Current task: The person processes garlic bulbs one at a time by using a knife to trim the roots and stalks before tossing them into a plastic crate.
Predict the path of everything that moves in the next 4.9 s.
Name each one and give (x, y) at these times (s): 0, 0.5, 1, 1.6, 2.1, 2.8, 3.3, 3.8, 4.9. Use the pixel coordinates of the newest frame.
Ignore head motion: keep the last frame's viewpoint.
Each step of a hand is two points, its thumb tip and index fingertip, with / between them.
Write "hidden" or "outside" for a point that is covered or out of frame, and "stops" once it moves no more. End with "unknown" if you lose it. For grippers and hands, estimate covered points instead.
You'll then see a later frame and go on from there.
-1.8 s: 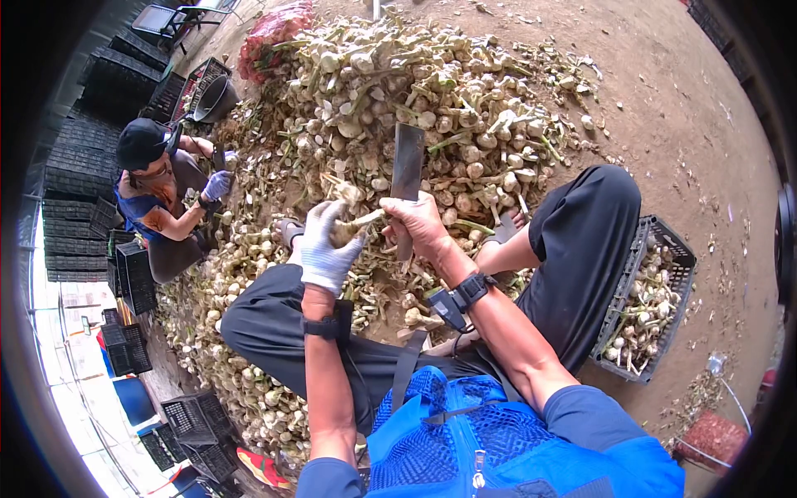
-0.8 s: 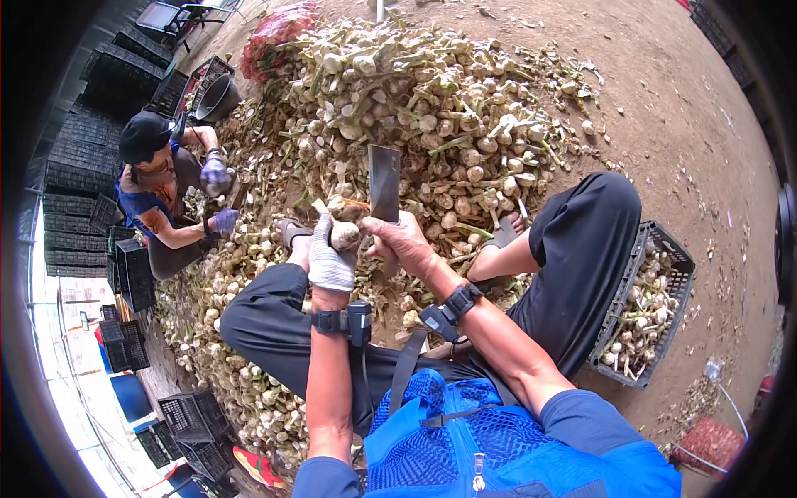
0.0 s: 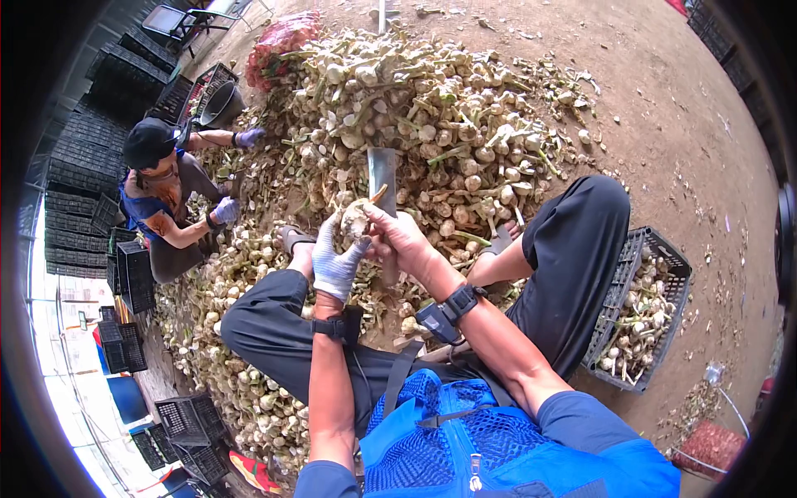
cleaver with wooden handle: (382, 190) (343, 237) (386, 217) (376, 226) (298, 181) (300, 134) hidden hidden hidden
garlic bulb: (355, 222) (334, 234) (342, 252) hidden hidden hidden hidden hidden hidden
left hand: (365, 236)/(345, 212) (353, 241)/(348, 235) (357, 258)/(352, 243) (196, 309)/(203, 300) (241, 284)/(253, 276) (233, 301)/(236, 290) (231, 300)/(236, 289) (226, 301)/(231, 286) unknown
right hand: (371, 207)/(369, 224) (358, 247)/(367, 234) (392, 232)/(401, 230) (383, 249)/(394, 244) (317, 199)/(317, 196) (310, 141)/(309, 130) (302, 132)/(307, 116) (344, 251)/(347, 243) (327, 241)/(334, 232)

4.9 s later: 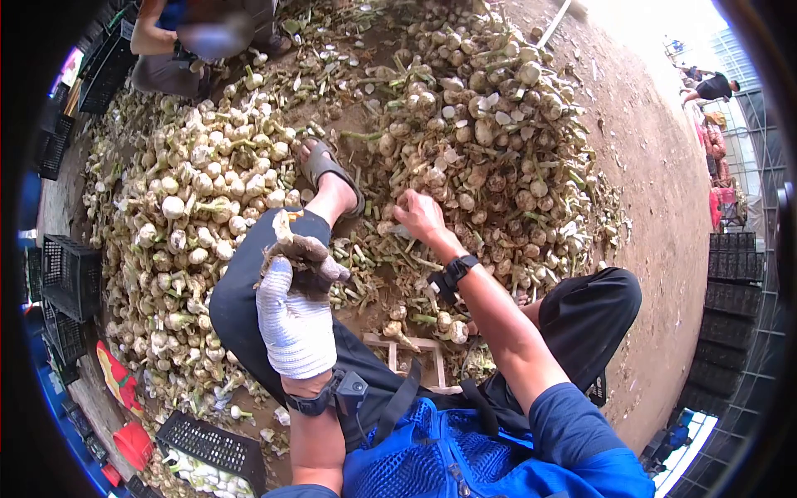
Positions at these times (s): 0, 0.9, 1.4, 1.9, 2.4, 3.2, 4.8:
worn cleaver with long wooden handle: hidden (247, 36) (228, 112) (493, 167) (567, 240) (510, 222) (498, 238)
right hand: (395, 208)/(404, 203) (451, 228)/(452, 226) (454, 229)/(454, 225) (515, 228)/(463, 223) (564, 235)/(544, 230) (497, 235)/(489, 241) (496, 260)/(499, 262)

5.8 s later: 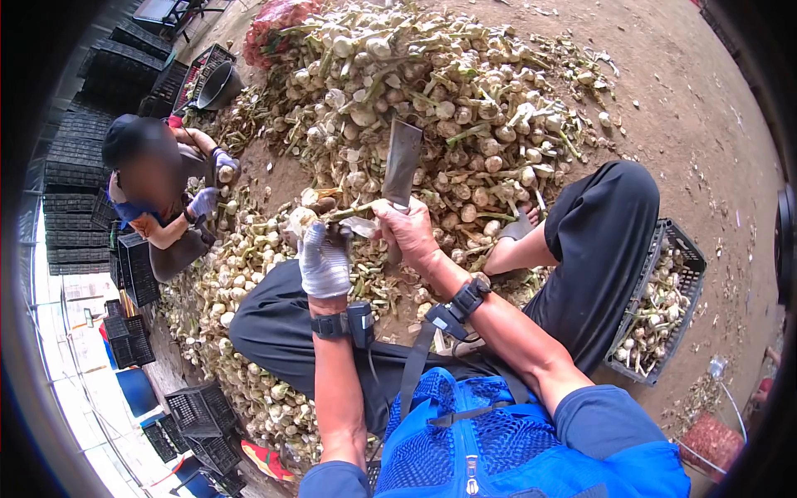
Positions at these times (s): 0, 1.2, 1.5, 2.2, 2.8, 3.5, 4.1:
worn cleaver with long wooden handle: (401, 172) (453, 172) (450, 178) (457, 161) (357, 216) (456, 166) (421, 152)
garlic bulb: hidden hidden hidden (382, 154) (350, 197) (358, 193) (316, 191)
left hand: (316, 228)/(317, 208) (204, 269)/(208, 236) (387, 184)/(390, 165) (391, 161)/(384, 152) (371, 214)/(367, 195) (380, 199)/(373, 188) (323, 191)/(333, 177)
right hand: (376, 202)/(377, 209) (428, 193)/(428, 200) (431, 198)/(430, 208) (438, 179)/(437, 189) (383, 225)/(391, 208) (433, 189)/(435, 195) (391, 185)/(390, 193)

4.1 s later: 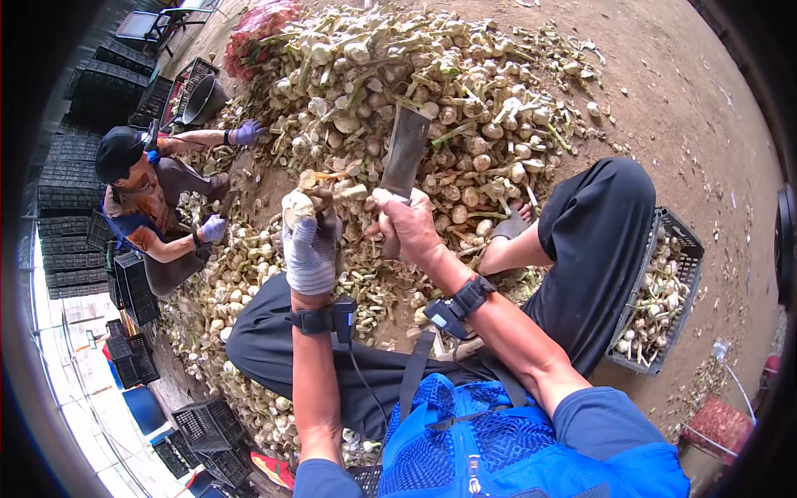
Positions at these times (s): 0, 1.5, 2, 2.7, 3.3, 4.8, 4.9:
worn cleaver with long wooden handle: (403, 159) (424, 180) (401, 161) (342, 238) (354, 232) (391, 175) (379, 180)
garlic bulb: hidden (350, 189) (362, 197) (331, 214) (337, 216) (306, 216) (307, 216)
left hand: (305, 209)/(315, 193) (357, 197)/(339, 183) (363, 198)/(358, 189) (352, 229)/(343, 213) (366, 234)/(352, 220) (320, 224)/(320, 202) (318, 223)/(322, 201)
right hand: (375, 196)/(375, 204) (410, 200)/(412, 208) (384, 187)/(383, 194) (371, 234)/(375, 222) (372, 222)/(380, 217) (374, 201)/(375, 209) (371, 205)/(373, 211)

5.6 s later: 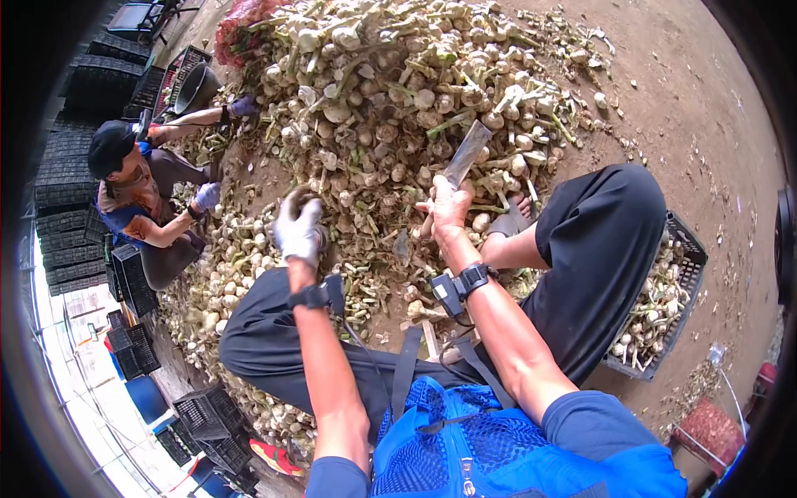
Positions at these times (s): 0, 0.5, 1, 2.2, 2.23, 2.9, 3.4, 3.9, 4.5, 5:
worn cleaver with long wooden handle: (464, 158) (446, 164) (386, 153) (332, 253) (338, 246) (371, 173) (368, 224) (501, 126) (482, 127) (345, 211)
garlic bulb: hidden (341, 187) (304, 195) (319, 236) (319, 235) (320, 231) (318, 235) hidden hidden hidden
left hand: (309, 202)/(299, 189) (352, 192)/(343, 199) (320, 202)/(302, 177) (340, 242)/(327, 234) (342, 243)/(326, 233) (337, 235)/(311, 214) (327, 228)/(325, 221) (299, 223)/(302, 213) (425, 239)/(418, 214) (355, 219)/(344, 196)
right hand: (438, 174)/(434, 188) (427, 182)/(426, 197) (384, 183)/(389, 193) (358, 237)/(362, 231) (365, 232)/(368, 227) (348, 215)/(352, 222) (372, 240)/(380, 242) (468, 140)/(464, 147) (454, 146)/(450, 153) (368, 214)/(380, 204)

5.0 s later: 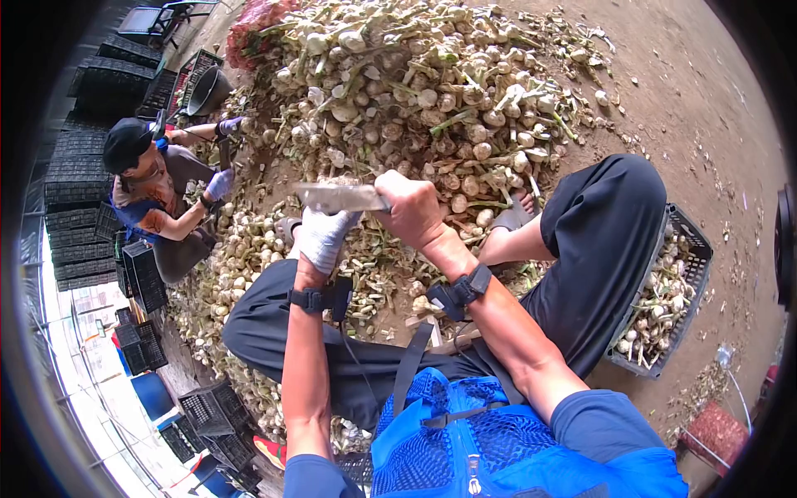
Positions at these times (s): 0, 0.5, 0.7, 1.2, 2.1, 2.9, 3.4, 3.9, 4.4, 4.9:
worn cleaver with long wooden handle: (349, 198) (340, 233) (361, 221) (377, 174) (435, 157) (491, 119) (449, 139) (393, 141) (333, 227) (360, 224)
garlic bulb: (334, 190) (334, 213) (338, 216) (310, 199) (189, 281) hidden hidden hidden hidden hidden
garlic bulb: hidden hidden hidden hidden hidden hidden (413, 185) (351, 191) (327, 208) (335, 220)
left hand: (358, 207)/(348, 186) (352, 231)/(346, 213) (360, 237)/(352, 224) (311, 208)/(323, 189) (189, 282)/(195, 246) (451, 217)/(441, 210) (414, 199)/(406, 178) (374, 202)/(337, 169) (345, 223)/(337, 205) (362, 243)/(351, 222)
right hand: (370, 201)/(382, 192) (361, 226)/(368, 219) (383, 209)/(390, 208) (363, 203)/(363, 213) (416, 185)/(417, 194) (462, 134)/(460, 144) (435, 154)/(436, 169) (371, 170)/(367, 184) (362, 226)/(369, 211) (381, 208)/(387, 205)

